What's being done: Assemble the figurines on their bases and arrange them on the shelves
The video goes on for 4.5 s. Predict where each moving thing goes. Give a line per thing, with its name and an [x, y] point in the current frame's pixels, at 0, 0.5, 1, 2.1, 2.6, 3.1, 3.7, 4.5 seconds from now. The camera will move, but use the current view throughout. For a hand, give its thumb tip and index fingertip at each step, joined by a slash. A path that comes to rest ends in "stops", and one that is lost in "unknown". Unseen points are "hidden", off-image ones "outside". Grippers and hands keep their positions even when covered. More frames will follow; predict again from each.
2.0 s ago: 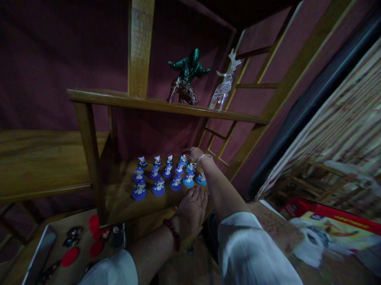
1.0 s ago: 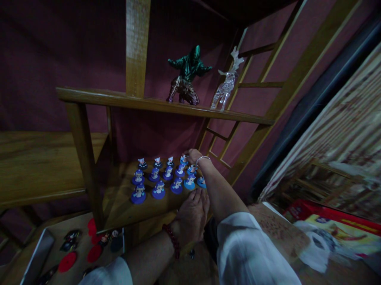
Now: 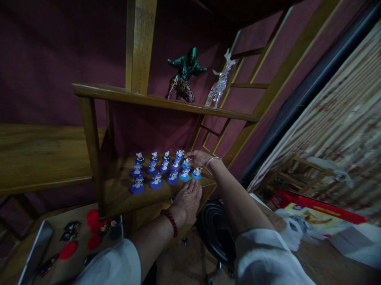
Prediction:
right hand: [188, 165]/[183, 158] [188, 165]/[183, 161] [188, 163]/[183, 160] [199, 172]/[194, 167] [198, 175]/[192, 171] [199, 175]/[192, 171] [198, 174]/[190, 167] [207, 176]/[202, 173]

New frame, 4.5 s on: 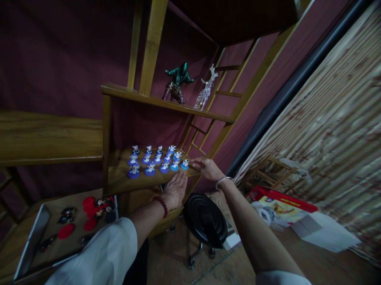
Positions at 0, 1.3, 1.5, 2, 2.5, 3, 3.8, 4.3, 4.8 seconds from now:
small black figurine: hidden hidden hidden hidden hidden [77, 242] [85, 235] [87, 230] [83, 233]
left hand: [183, 199]/[187, 178] [138, 221]/[149, 202] [127, 218]/[137, 199] [111, 215]/[123, 202] [72, 253]/[87, 238] [44, 282]/[59, 253] [56, 272]/[62, 255] [55, 274]/[63, 254] unknown
right hand: [194, 165]/[190, 163] [134, 193]/[127, 190] [131, 190]/[125, 187] [130, 196]/[124, 187] [116, 220]/[108, 206] [76, 252]/[70, 252] [87, 240]/[88, 231] [82, 241]/[85, 236] [81, 241]/[80, 237]

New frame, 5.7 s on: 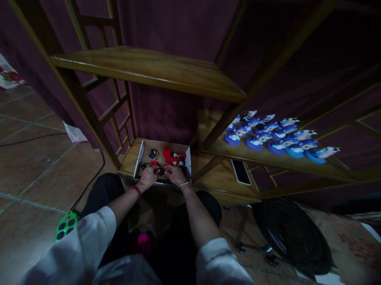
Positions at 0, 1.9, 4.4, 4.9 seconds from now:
left hand: [158, 171]/[159, 169] [158, 172]/[158, 171] [163, 160]/[163, 158] [159, 170]/[161, 168]
right hand: [167, 172]/[163, 169] [176, 166]/[174, 162] [175, 162]/[176, 159] [170, 161]/[171, 159]

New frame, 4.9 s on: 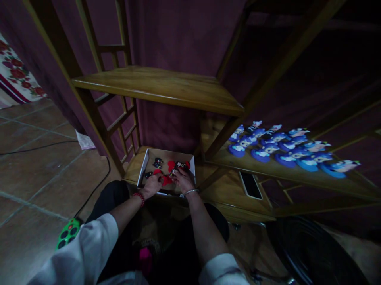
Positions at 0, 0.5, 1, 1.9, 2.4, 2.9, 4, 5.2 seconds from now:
black figurine with red base: [173, 176] [169, 175] [168, 176] [168, 176] [168, 178] [169, 178] [169, 179] [165, 178]
round red base: [157, 173] [157, 173] [157, 173] [157, 173] [157, 173] [156, 173] [150, 168] [150, 168]
right hand: [173, 171]/[174, 168] [169, 173]/[170, 170] [169, 173]/[168, 170] [167, 173]/[167, 169] [168, 169]/[169, 169] [168, 173]/[170, 173] [169, 173]/[169, 173] [164, 178]/[166, 175]

